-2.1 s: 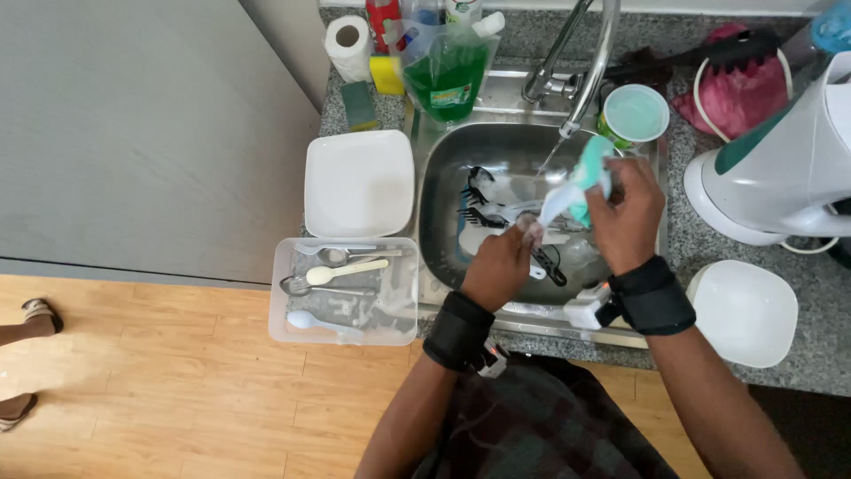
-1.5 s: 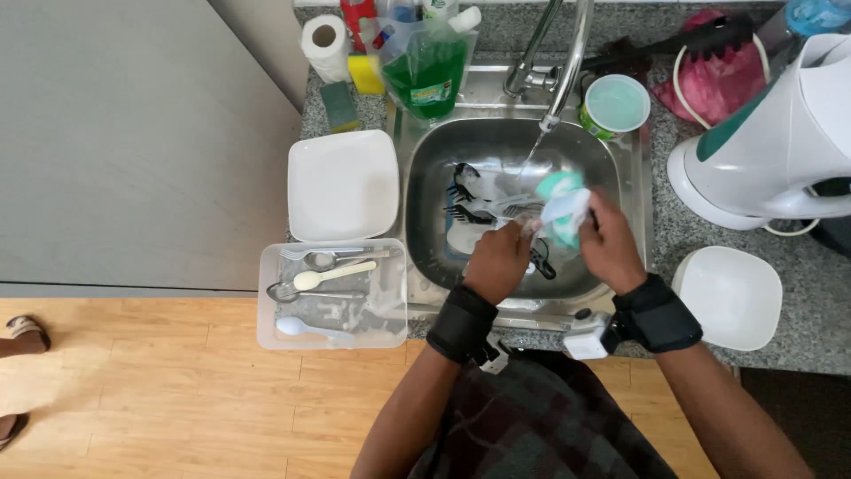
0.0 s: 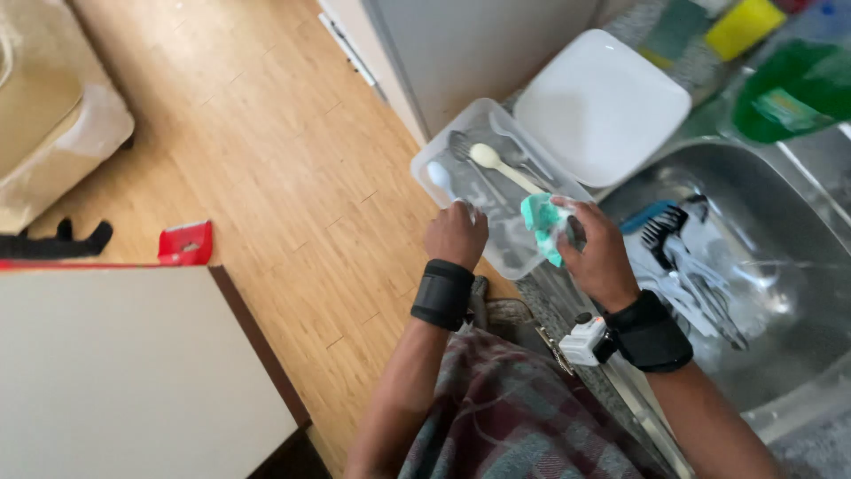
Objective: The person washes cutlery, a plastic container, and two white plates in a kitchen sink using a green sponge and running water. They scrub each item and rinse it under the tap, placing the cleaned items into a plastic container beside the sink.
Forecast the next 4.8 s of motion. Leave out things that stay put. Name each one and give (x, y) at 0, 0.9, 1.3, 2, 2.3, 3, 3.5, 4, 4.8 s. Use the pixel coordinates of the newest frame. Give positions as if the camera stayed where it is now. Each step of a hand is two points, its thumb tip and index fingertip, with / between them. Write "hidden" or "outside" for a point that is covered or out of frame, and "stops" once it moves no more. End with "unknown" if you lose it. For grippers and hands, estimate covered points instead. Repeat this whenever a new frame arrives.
green sponge: (543, 222) (446, 200) (459, 198) (479, 201) (530, 186) (746, 243) (750, 264) (747, 287) (715, 304)
pale blue plastic spoon: (447, 186) (447, 186) (439, 177) (479, 170) (505, 165) (679, 226) (691, 258) (713, 270) (739, 263)
left hand: (480, 211)/(465, 219) (440, 202)/(426, 198) (448, 201)/(425, 182) (460, 197)/(455, 195) (490, 195)/(483, 192) (646, 255)/(661, 223) (679, 285)/(689, 260) (668, 270)/(674, 257) (687, 297)/(687, 278)
right hand: (558, 232)/(553, 199) (460, 204)/(447, 183) (473, 202)/(461, 181) (496, 209)/(485, 185) (541, 194)/(546, 176) (764, 249)/(779, 232) (744, 283)/(786, 269) (769, 307)/(772, 275) (723, 324)/(737, 301)

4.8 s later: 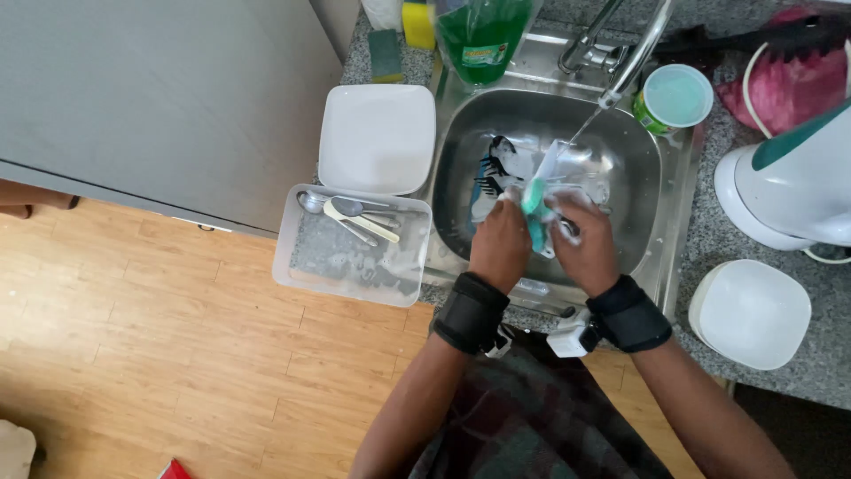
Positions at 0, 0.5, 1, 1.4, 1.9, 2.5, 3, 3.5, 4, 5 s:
green sponge: (536, 213) (593, 215) (556, 202) (518, 192) (518, 195) (548, 177) (558, 176) (561, 179) (566, 176) (561, 166)
left hand: (525, 221)/(515, 207) (527, 227)/(522, 225) (549, 211)/(558, 170) (508, 197)/(501, 173) (507, 198)/(503, 176) (537, 180)/(536, 156) (544, 182)/(547, 156) (551, 185)/(552, 158) (553, 181)/(557, 154) (552, 171)/(549, 149)
right hand: (552, 222)/(546, 201) (609, 220)/(607, 203) (580, 215)/(564, 195) (582, 136)/(563, 107) (574, 96)/(566, 95) (582, 118)/(578, 120) (577, 113)/(574, 125) (573, 131)/(573, 142) (567, 125)/(566, 138) (571, 132)/(559, 145)

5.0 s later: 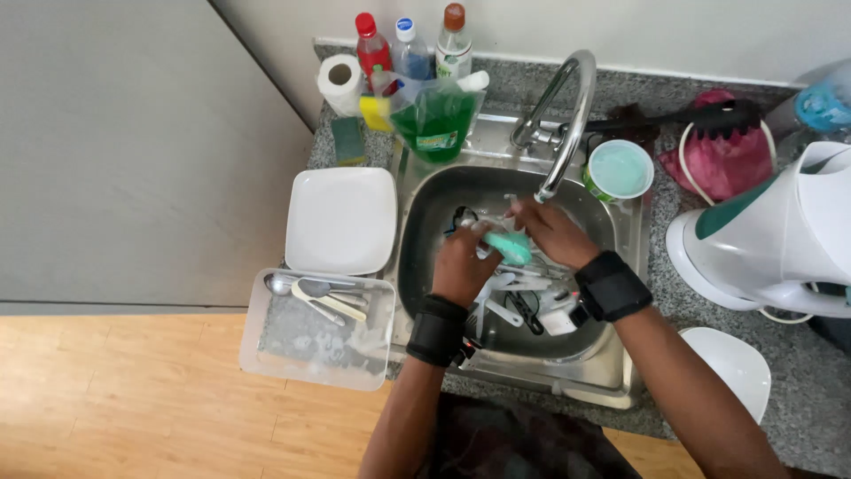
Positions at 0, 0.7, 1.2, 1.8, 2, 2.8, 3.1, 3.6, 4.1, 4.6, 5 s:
green sponge: (508, 246) (375, 271) (360, 277) (366, 272) (371, 268) (404, 267) (457, 260) (514, 265) (537, 284) (514, 299) (512, 293)
metal spoon: hidden (283, 274) (283, 274) (283, 274) (287, 278) (393, 286) (444, 289) (484, 276) (485, 253) stops
left hand: (500, 250)/(496, 230) (359, 289)/(342, 288) (358, 287)/(346, 283) (359, 294)/(346, 291) (343, 293)/(336, 289) (409, 296)/(406, 296) (440, 303)/(447, 300) (474, 292)/(479, 291) (483, 278)/(494, 285) (495, 290)/(488, 288) (490, 280)/(491, 284)
right hand: (520, 210)/(511, 220) (376, 269)/(381, 256) (363, 277)/(368, 265) (367, 270)/(376, 260) (373, 268)/(380, 262) (419, 280)/(413, 262) (468, 275)/(462, 256) (504, 271)/(504, 260) (537, 295)/(541, 269) (528, 313)/(526, 288) (518, 313)/(523, 280)

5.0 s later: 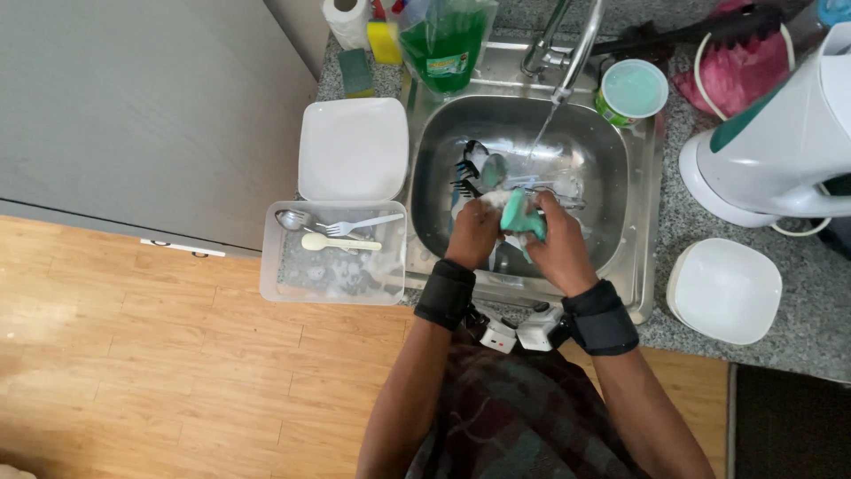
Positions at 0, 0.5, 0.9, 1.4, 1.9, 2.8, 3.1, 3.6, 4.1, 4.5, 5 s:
green sponge: (521, 216) (530, 228) (528, 215) (477, 184) (325, 218) (314, 229) (315, 202) (418, 157) (482, 156) (476, 175) (496, 214)
cream plastic spoon: (338, 243) (338, 243) (338, 243) (338, 243) (338, 243) (312, 239) (316, 217) (426, 179) (447, 170) (459, 149) (477, 185)
metal spoon: (492, 186) (472, 184) (483, 182) hidden hidden hidden hidden hidden hidden hidden hidden
left hand: (499, 209)/(500, 215) (483, 204)/(488, 202) (475, 216)/(465, 219) (401, 202)/(394, 209) (331, 240)/(324, 249) (314, 261)/(300, 251) (310, 246)/(303, 246) (415, 209)/(408, 210) (429, 203)/(423, 214) (435, 191)/(437, 184) (464, 187)/(462, 190)
right hand: (528, 236)/(532, 201) (541, 242)/(535, 219) (542, 224)/(537, 210) (489, 196)/(485, 177) (331, 224)/(329, 205) (313, 232)/(316, 215) (325, 200)/(311, 188) (423, 163)/(429, 148) (490, 164)/(496, 140) (476, 196)/(476, 153) (512, 230)/(503, 191)

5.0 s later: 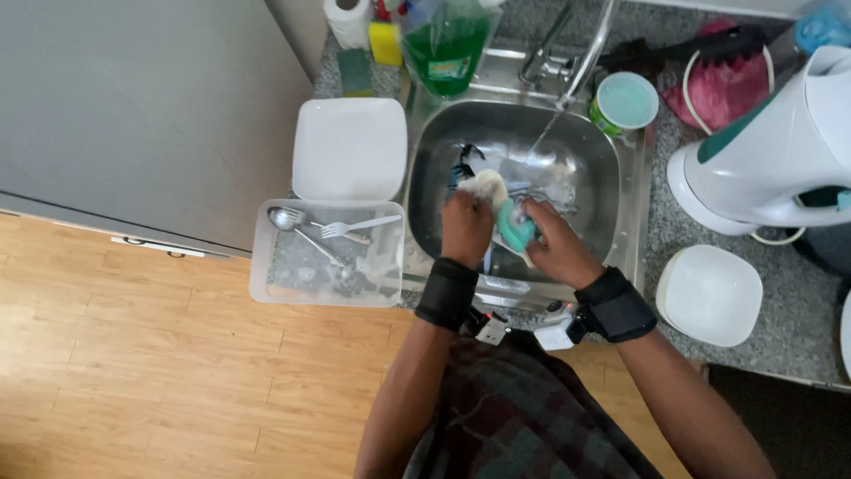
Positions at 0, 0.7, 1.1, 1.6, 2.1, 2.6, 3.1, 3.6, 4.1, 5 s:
green sponge: (515, 226) (544, 214) (532, 203) (425, 211) (370, 237) (376, 224) (390, 215) (485, 216) (611, 198) (602, 199)
cream plastic spoon: (493, 197) (535, 187) (535, 187) hidden hidden hidden hidden hidden hidden hidden
white plastic fork: (360, 225) (360, 225) (360, 225) (360, 225) (360, 225) (372, 243) (350, 232) (445, 216) (561, 196) (565, 185)
left hand: (483, 199)/(480, 201) (503, 217)/(488, 222) (495, 208)/(481, 211) (387, 224)/(379, 226) (355, 251)/(346, 258) (346, 250)/(342, 242) (341, 225)/(328, 234) (464, 216)/(457, 200) (561, 212)/(556, 202) (561, 174)/(565, 159)
right hand: (529, 242)/(521, 204) (559, 226)/(550, 207) (541, 218)/(542, 195) (432, 214)/(430, 197) (373, 237)/(369, 223) (380, 223)/(375, 204) (392, 216)/(393, 203) (483, 227)/(479, 194) (600, 196)/(603, 179) (612, 215)/(594, 180)

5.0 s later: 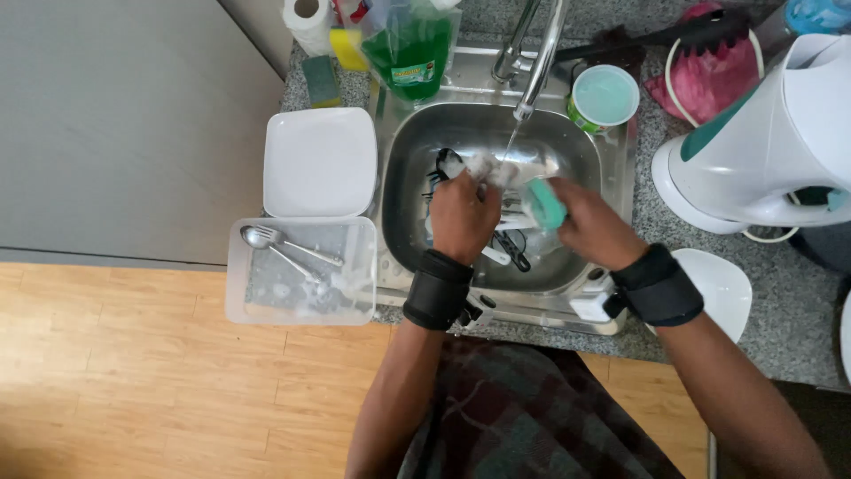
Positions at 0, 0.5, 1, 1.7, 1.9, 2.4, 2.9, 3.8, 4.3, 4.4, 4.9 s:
green sponge: (544, 204) (546, 209) (503, 210) (370, 195) (330, 221) (299, 258) (294, 255) (456, 233) (530, 209) (538, 208) (550, 191)
white plastic fork: (512, 188) (509, 194) (471, 187) hidden hidden hidden hidden hidden hidden hidden hidden
metal fork: (299, 247) (299, 247) (299, 247) (299, 247) (299, 247) (299, 247) (299, 256) (447, 194) (509, 211) (515, 213) (523, 181)
left hand: (495, 181)/(499, 164) (456, 173)/(450, 167) (416, 195)/(399, 184) (339, 216)/(327, 210) (307, 252)/(294, 254) (302, 269)/(295, 270) (299, 263)/(296, 270) (430, 200)/(431, 196) (511, 236)/(509, 233) (510, 245)/(512, 239) (501, 219)/(504, 215)
right hand: (556, 219)/(534, 184) (538, 221)/(537, 191) (514, 220)/(503, 197) (365, 201)/(363, 177) (325, 226)/(322, 214) (303, 267)/(303, 257) (305, 265)/(298, 256) (459, 240)/(450, 217) (522, 220)/(519, 198) (532, 214)/(522, 198) (550, 208)/(552, 183)

